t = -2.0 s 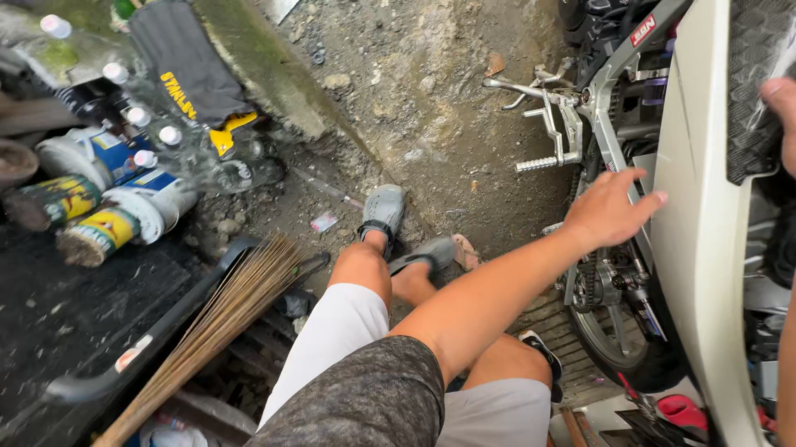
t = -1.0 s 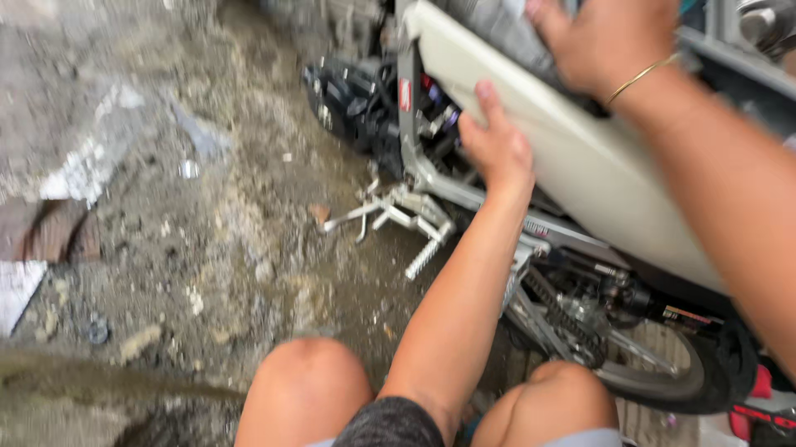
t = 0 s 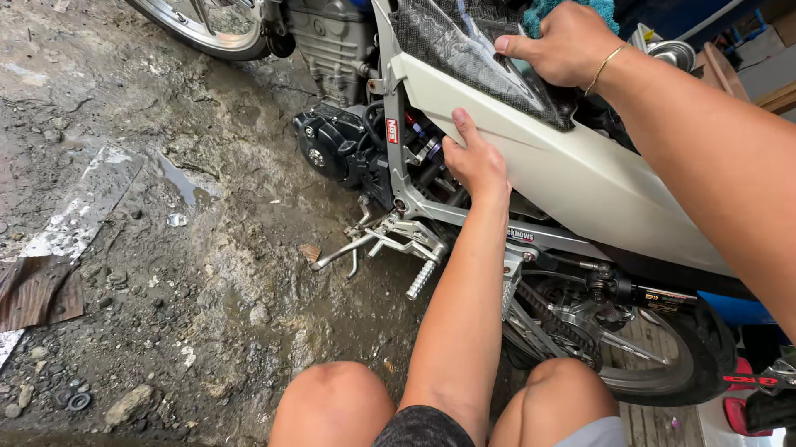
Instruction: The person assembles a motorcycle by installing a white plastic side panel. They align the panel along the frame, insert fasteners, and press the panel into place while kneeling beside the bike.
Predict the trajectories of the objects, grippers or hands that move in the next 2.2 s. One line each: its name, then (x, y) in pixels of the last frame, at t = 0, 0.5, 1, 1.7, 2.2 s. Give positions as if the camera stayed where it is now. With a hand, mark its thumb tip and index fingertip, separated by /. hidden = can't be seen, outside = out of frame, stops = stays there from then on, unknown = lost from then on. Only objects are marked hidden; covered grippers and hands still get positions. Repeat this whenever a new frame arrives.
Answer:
long white plastic side panel: (609, 199) (611, 203) (603, 197) (597, 195) (578, 194)
left hand: (457, 111)/(477, 134) (445, 101)/(461, 120) (445, 101)/(462, 119) (429, 28)/(397, 54) (458, 61)/(396, 52)
right hand: (499, 52)/(558, 67) (519, 95)/(564, 94) (525, 82)/(557, 90) (510, 85)/(555, 91) outside

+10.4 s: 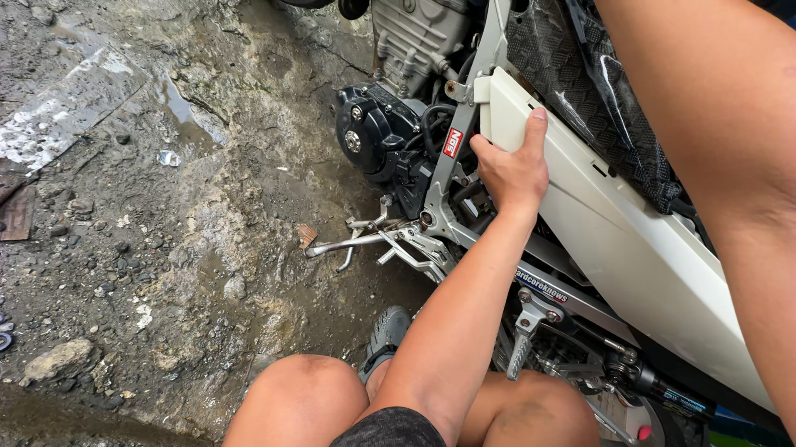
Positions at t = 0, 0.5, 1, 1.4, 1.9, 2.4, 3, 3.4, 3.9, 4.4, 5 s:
long white plastic side panel: (659, 273) (649, 267) (655, 265) (650, 275) (650, 281) (644, 309) (652, 401) outside outside hidden hidden
left hand: (543, 110)/(501, 133) (531, 113)/(497, 133) (586, 155)/(528, 158) (590, 155)/(531, 152) (582, 162)/(526, 158) (543, 174)/(513, 164) (502, 198)/(542, 173) (719, 273)/(656, 169) outside unknown

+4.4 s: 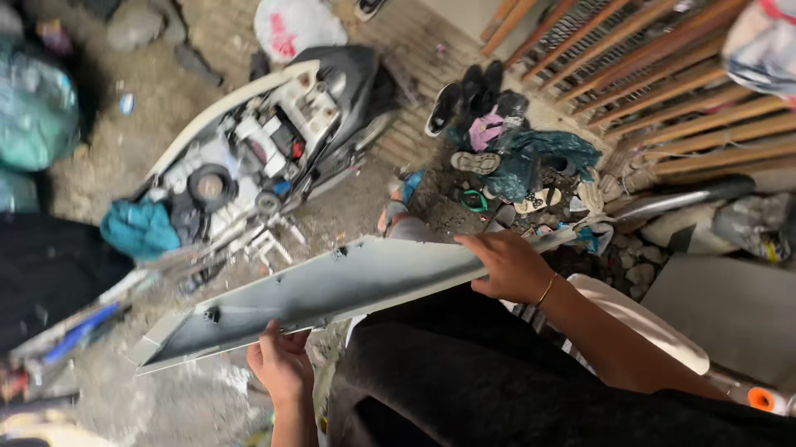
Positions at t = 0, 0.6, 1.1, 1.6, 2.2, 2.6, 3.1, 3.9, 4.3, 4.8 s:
long white plastic side panel: (373, 276) (574, 108) outside outside outside hidden hidden hidden hidden hidden
left hand: (265, 328)/(272, 332) (571, 50)/(543, 25) outside outside outside (538, 22)/(519, 26) (433, 113)/(442, 118) (424, 50)/(427, 57) outside outside
right hand: (470, 284)/(457, 242) (618, 243)/(621, 244) outside outside outside (568, 33)/(556, 7) (498, 117)/(475, 99) (481, 108)/(467, 99) outside outside

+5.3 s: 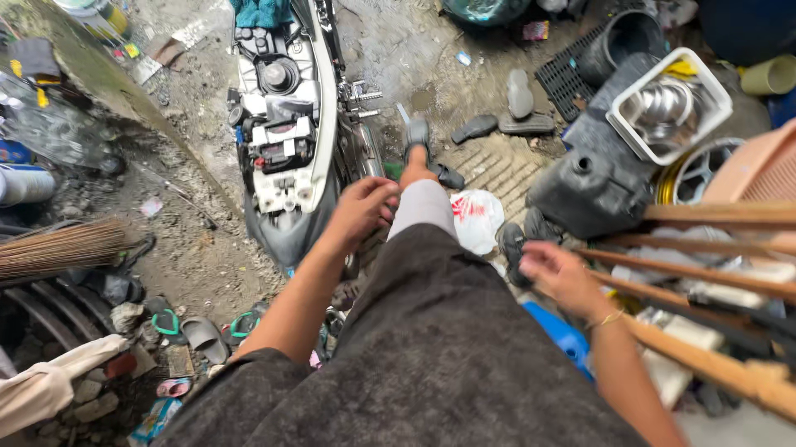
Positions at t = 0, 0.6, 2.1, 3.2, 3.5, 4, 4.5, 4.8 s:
long white plastic side panel: (327, 106) (327, 106) (326, 119) (326, 108) (326, 109) (327, 111) (331, 116) (347, 123)
left hand: (392, 187)/(395, 188) outside (307, 93)/(331, 121) (312, 87)/(335, 124) (311, 88)/(335, 125) (312, 102)/(336, 135) (320, 117)/(338, 135) (335, 122)/(356, 150)
right hand: (525, 266)/(521, 251) outside (313, 22)/(295, 19) stops

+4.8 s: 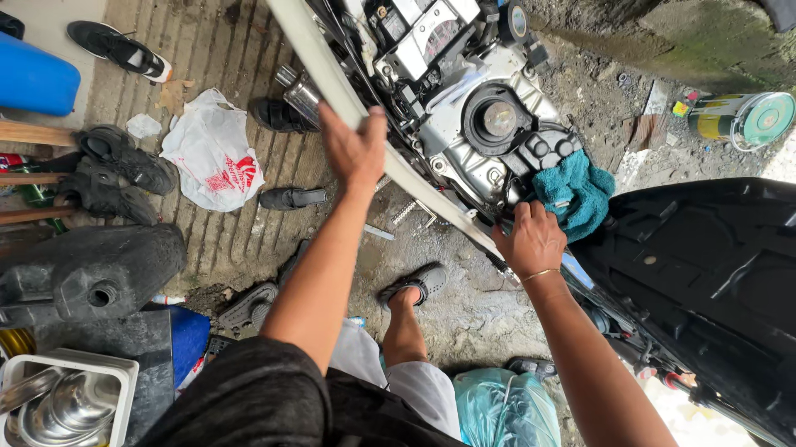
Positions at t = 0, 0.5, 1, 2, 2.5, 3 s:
long white plastic side panel: (348, 109) (174, 216) (101, 281) (107, 262) outside outside
left hand: (377, 110)/(331, 99) (189, 204)/(138, 197) (100, 268)/(87, 245) (113, 226)/(89, 215) outside outside
right hand: (495, 225)/(519, 216) (450, 298)/(468, 264) (332, 351)/(360, 290) (228, 346)/(222, 290) (143, 302)/(118, 254) outside

